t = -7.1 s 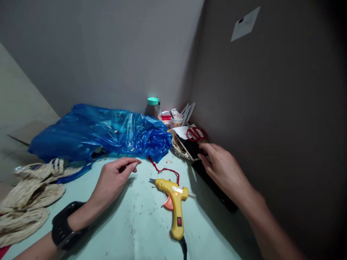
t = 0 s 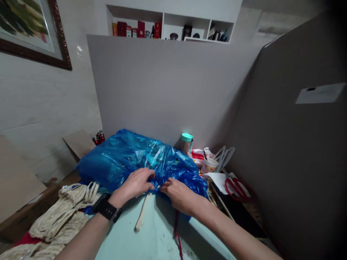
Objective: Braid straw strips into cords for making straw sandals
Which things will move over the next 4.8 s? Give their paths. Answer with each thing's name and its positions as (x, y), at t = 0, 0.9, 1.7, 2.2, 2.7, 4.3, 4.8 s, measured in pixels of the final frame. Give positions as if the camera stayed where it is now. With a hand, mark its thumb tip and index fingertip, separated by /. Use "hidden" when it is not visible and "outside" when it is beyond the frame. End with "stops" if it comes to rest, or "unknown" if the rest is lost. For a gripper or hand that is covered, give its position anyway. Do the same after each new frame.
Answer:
blue plastic bag: (138, 163) (143, 162) (144, 164) (144, 164) (144, 158) (142, 155) (142, 155)
left hand: (150, 183)/(154, 180) (150, 158)/(148, 164) (167, 169)/(171, 173) (167, 172)/(174, 173) (150, 136)/(153, 136) (147, 165)/(156, 159) (152, 168)/(153, 166)
right hand: (171, 194)/(160, 194) (155, 193)/(153, 194) unknown

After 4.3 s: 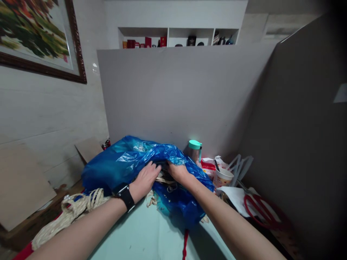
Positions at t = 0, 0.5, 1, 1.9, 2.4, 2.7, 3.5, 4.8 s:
blue plastic bag: (145, 165) (146, 164) (145, 164) (147, 170) (153, 181) (157, 181) (149, 175) (151, 183)
pale straw strip: hidden hidden hidden (182, 153) (174, 197) (182, 213) (181, 187) hidden
red cord: (185, 244) (185, 244) (185, 244) (185, 244) (185, 244) (185, 244) (185, 244) outside
left hand: (151, 175)/(160, 168) (157, 179)/(158, 177) (158, 185)/(158, 181) (144, 180)/(151, 164) (152, 215)/(163, 216) (168, 206)/(166, 201) (172, 198)/(174, 190) outside

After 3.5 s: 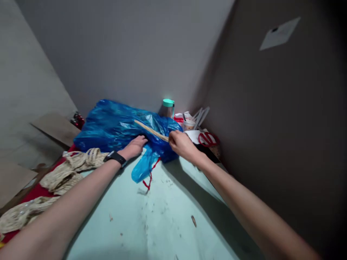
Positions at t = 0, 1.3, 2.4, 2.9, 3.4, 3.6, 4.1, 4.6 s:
pale straw strip: (155, 133) outside (146, 237) (144, 229) (150, 241) (153, 245) (146, 236) (142, 236)
red cord: (150, 176) (148, 164) (145, 165) stops
left hand: (150, 145)/(151, 140) (145, 175)/(156, 173) (160, 208)/(163, 208) (149, 199)/(146, 200) (159, 215)/(156, 216) (162, 222)/(159, 222) (156, 207)/(155, 221) (155, 206)/(155, 216)
right hand: (172, 139)/(170, 140) outside (160, 197)/(158, 182) unknown

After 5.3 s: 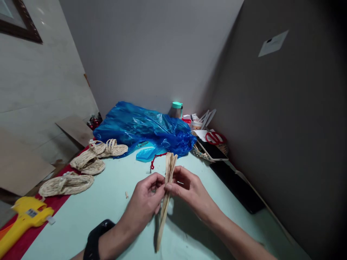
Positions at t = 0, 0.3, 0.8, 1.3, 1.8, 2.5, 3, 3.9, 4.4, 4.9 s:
pale straw strip: (165, 199) (170, 194) (167, 191) (163, 188) (170, 190) (174, 193) (167, 194) (166, 199) (168, 198) (169, 204)
left hand: (170, 183)/(168, 191) (174, 193)/(169, 186) (169, 182)/(170, 180) (165, 178)/(161, 180) (176, 198)/(173, 191) (171, 182)/(172, 180) (167, 181)/(168, 181) (165, 182)/(165, 178) (164, 186)/(164, 180) (164, 191)/(168, 188)
right hand: (167, 183)/(168, 175) (168, 179)/(171, 175) (174, 176)/(170, 167) (165, 185)/(164, 183) (171, 175)/(172, 182) (173, 174)/(175, 183) (167, 179)/(169, 186) (165, 185)/(169, 193) (161, 188)/(166, 191) (163, 193)/(165, 196)

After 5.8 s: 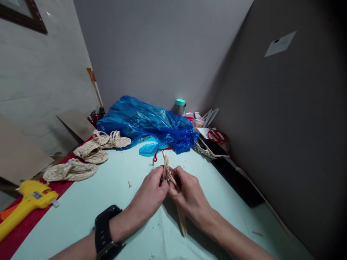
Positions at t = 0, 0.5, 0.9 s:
pale straw strip: (175, 192) (164, 186) (145, 187)
left hand: (169, 180)/(172, 179) (165, 166)/(166, 169) (147, 150)/(145, 160)
right hand: (170, 183)/(172, 185) (163, 181)/(161, 190) (145, 202)/(147, 222)

